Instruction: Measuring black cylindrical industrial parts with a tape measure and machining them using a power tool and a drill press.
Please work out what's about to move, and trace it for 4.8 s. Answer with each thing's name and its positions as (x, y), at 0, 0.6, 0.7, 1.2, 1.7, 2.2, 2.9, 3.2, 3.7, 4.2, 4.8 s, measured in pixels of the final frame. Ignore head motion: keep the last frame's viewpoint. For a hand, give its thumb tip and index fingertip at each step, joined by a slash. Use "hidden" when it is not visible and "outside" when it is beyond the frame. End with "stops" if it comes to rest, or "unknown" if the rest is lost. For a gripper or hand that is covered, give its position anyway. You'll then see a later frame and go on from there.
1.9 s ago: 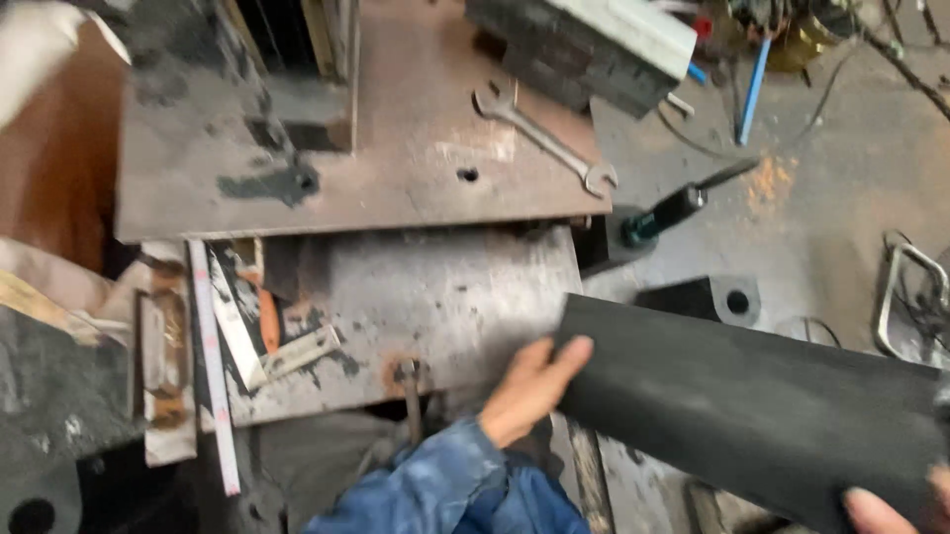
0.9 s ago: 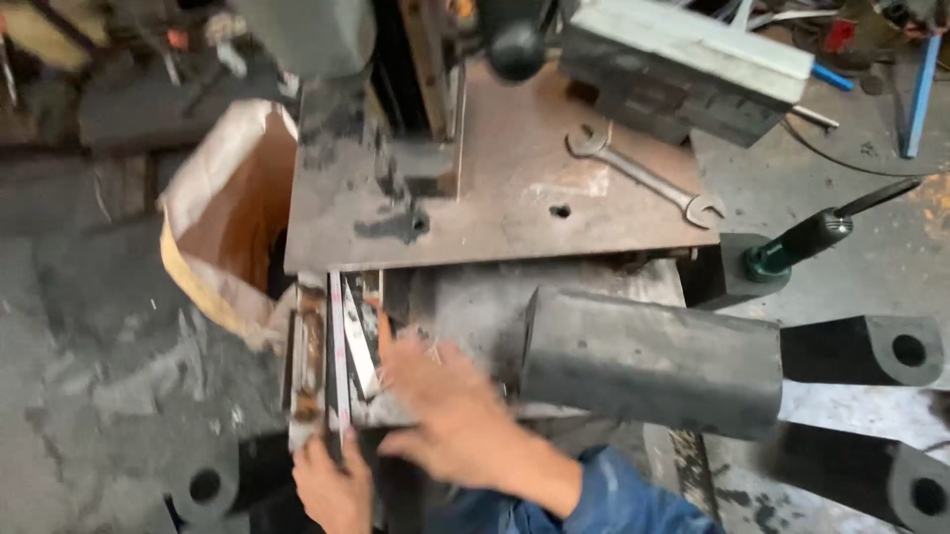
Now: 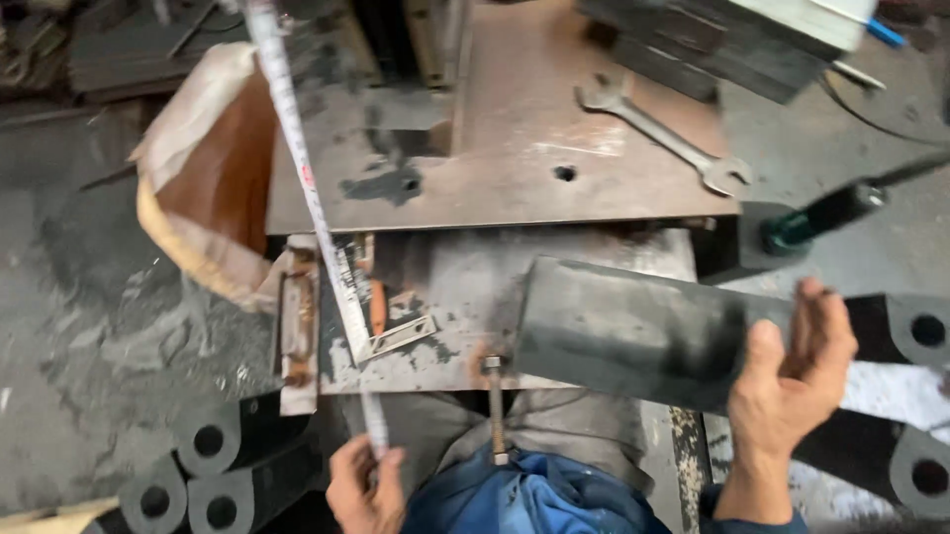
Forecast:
black rubber D-shaped part: (653, 334) (653, 334) (653, 334) (653, 334) (643, 334) (646, 331) (640, 326) (620, 328) (608, 326) (614, 326) (633, 333)
white measuring tape strip: (321, 230) (674, 283) (775, 325) (785, 297) (721, 277) (706, 272) (699, 266) (758, 250) (852, 255) (881, 268) (755, 270)
left hand: (390, 446)/(368, 438) (566, 469)/(548, 439) (564, 466)/(546, 438) (543, 315)/(542, 281) (513, 253)/(514, 251) (511, 258)/(515, 254) (506, 257)/(510, 253) (511, 260)/(518, 251) (493, 260)/(498, 252) (492, 259)/(494, 253) (501, 257)/(511, 250)
right hand: (762, 323)/(824, 300) (826, 401)/(844, 369) (822, 396)/(836, 361) (796, 329)/(792, 319) (790, 324)/(786, 318) (798, 316)/(793, 316) (788, 312)/(784, 318) (784, 316)/(775, 312) (770, 313)/(755, 314) (774, 315)/(759, 313) (777, 322)/(773, 319)

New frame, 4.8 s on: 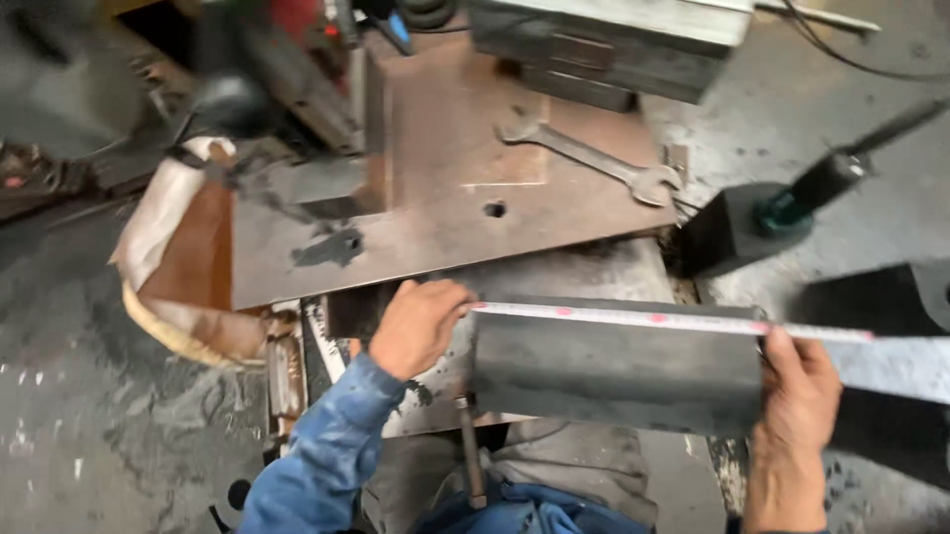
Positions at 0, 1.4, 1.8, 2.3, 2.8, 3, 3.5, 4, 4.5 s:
black rubber D-shaped part: (617, 363) (586, 360) (597, 374) (598, 381) (600, 386) (595, 390) (592, 354) (624, 425) (621, 419)
white measuring tape strip: (668, 320) (633, 318) (623, 324) (617, 329) (608, 333) (609, 334) (500, 210) (611, 246) (605, 241)
left hand: (462, 312)/(470, 304) (448, 318)/(460, 301) (441, 325)/(445, 317) (432, 328)/(436, 320) (426, 329)/(429, 323) (427, 332)/(431, 324) (449, 377)/(452, 376) (471, 426)/(476, 427) (482, 423)/(481, 428)
right hand: (772, 333)/(768, 329) (757, 334)/(752, 331) (742, 334)/(731, 331) (736, 340)/(726, 332) (734, 344)/(727, 333) (730, 345)/(721, 336) (668, 424)/(710, 385) (749, 397)/(742, 397) (741, 416)/(740, 400)

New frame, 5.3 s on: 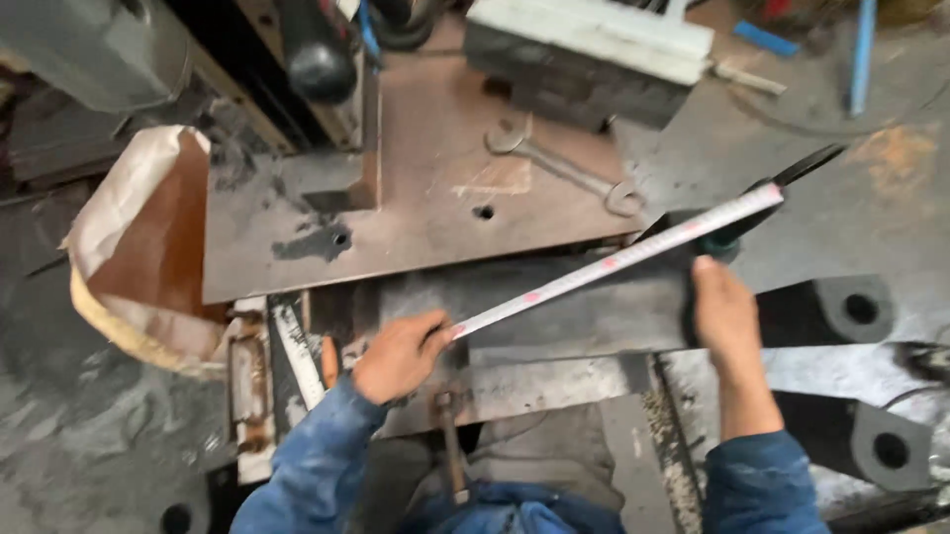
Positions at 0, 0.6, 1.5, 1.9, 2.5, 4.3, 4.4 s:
black rubber D-shaped part: (576, 309) (588, 323) (583, 322) (551, 332) (551, 330) (557, 319) (557, 319)
white measuring tape strip: (612, 264) (634, 323) (620, 328) (605, 324) (604, 328) (930, 330) outside
left hand: (452, 335)/(446, 336) (457, 342)/(454, 338) (445, 344)/(443, 332) (435, 349)/(439, 338) (427, 353)/(423, 346) unknown
right hand: (699, 270)/(695, 272) (713, 319)/(712, 295) (714, 325)/(709, 307) (701, 321)/(691, 302) (704, 321)/(691, 302) outside outside

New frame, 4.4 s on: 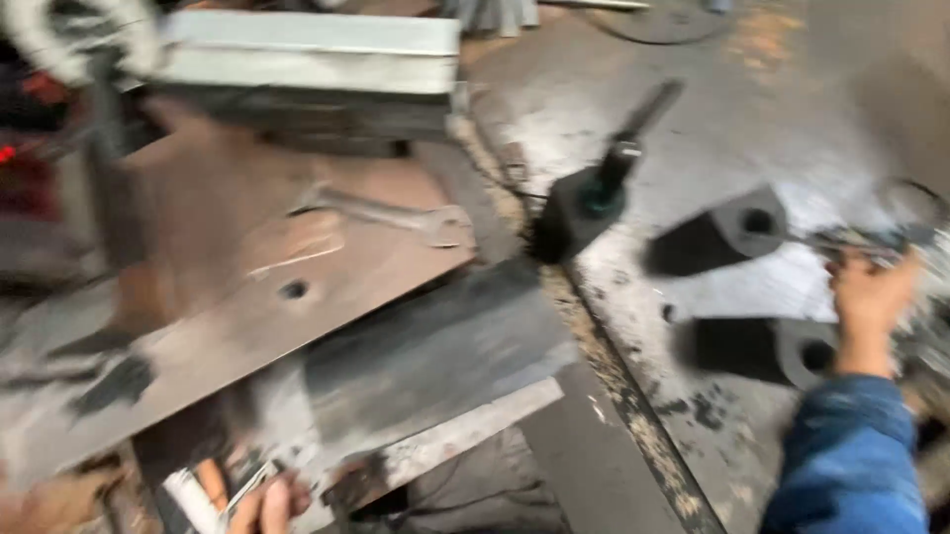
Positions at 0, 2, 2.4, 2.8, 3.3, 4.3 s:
black rubber D-shaped part: (439, 359) (513, 410) (457, 450) (451, 474) (493, 404) (292, 401)
white measuring tape strip: (839, 246) (761, 238) stops
right hand: (846, 249)/(880, 244) (632, 475)/(658, 423) unknown

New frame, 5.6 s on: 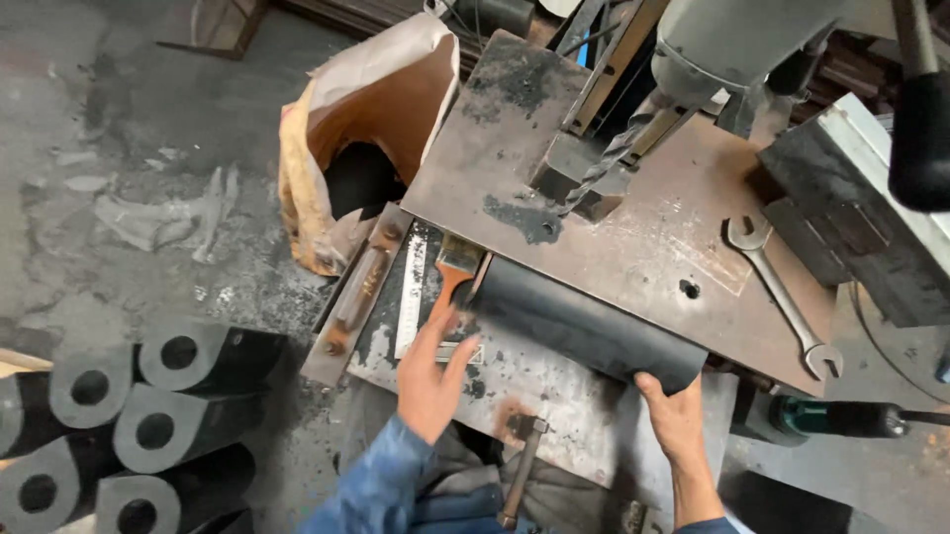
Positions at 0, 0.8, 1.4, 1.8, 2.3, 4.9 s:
grey welded metal block: (861, 208) (903, 221) (893, 218) outside (624, 442) (595, 386)
long steel clamping bolt: (521, 472) (521, 472) (538, 461) (528, 464) (527, 469) hidden
left hand: (474, 342)/(448, 309) (465, 405)/(462, 392) (526, 478)/(516, 444) (526, 487)/(501, 486) (522, 489)/(511, 483) unknown
right hand: (639, 375)/(663, 346) (936, 322)/outside (902, 289)/outside outside (648, 517)/(686, 471) (852, 436)/(837, 433)

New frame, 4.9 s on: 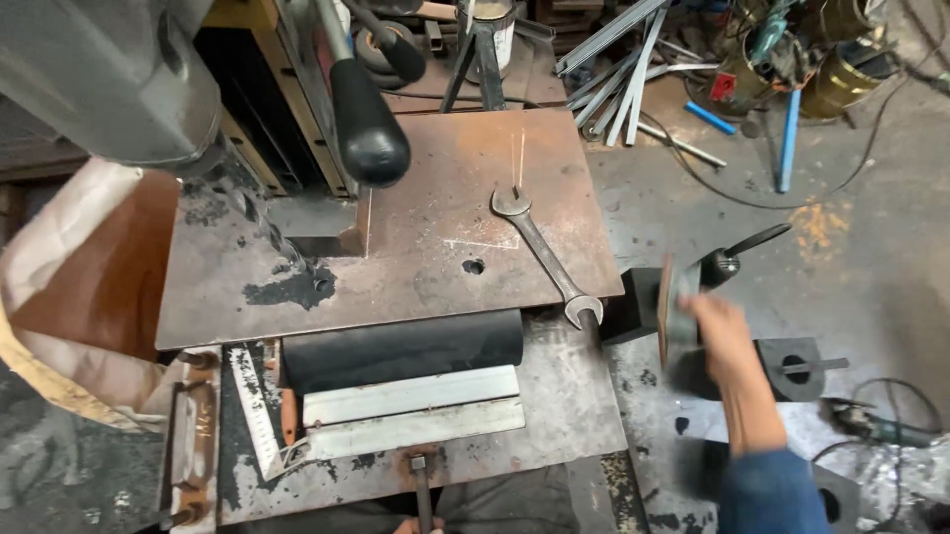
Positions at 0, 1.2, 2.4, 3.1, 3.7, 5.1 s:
small metal spacer plate: (675, 311) (542, 325) stops
long steel clamping bolt: hidden (430, 512) (452, 510) (453, 518) (452, 513) (456, 511)
right hand: (683, 301)/(677, 303) (589, 333)/(589, 326) (622, 294)/(612, 304) (625, 294)/(613, 298) (621, 293)/(612, 298) (621, 304)/(613, 303)

